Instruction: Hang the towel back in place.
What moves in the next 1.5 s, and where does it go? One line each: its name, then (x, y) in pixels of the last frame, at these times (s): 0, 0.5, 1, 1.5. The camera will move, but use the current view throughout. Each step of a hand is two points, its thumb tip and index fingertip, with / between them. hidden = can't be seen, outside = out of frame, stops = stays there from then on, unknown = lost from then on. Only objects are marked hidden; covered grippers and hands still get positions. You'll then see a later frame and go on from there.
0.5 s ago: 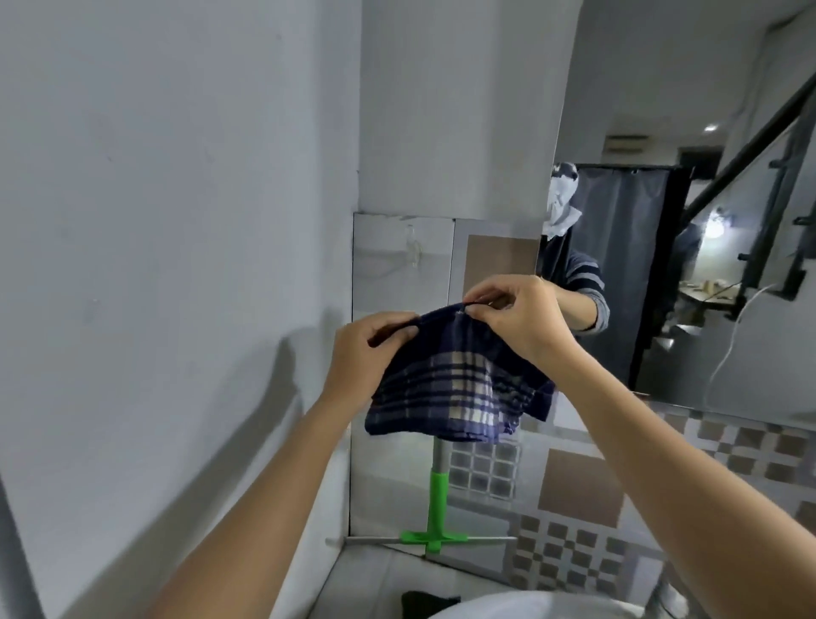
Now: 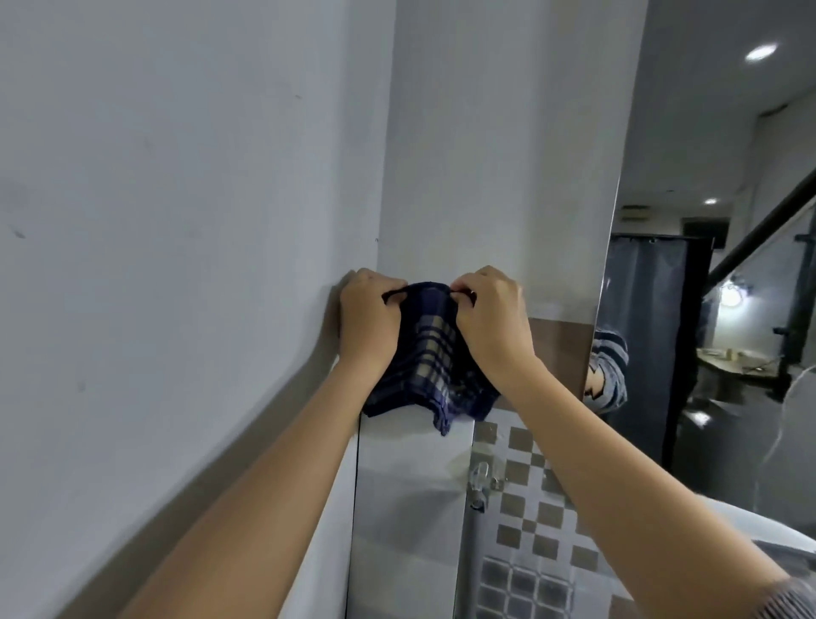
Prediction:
navy plaid towel: (431, 355) (430, 369) stops
left hand: (391, 291)/(408, 282) (421, 322)/(421, 305) (424, 347)/(429, 321) (422, 346)/(424, 321)
right hand: (468, 290)/(453, 293) (444, 314)/(456, 298) (439, 351)/(447, 317) (438, 357)/(448, 321)

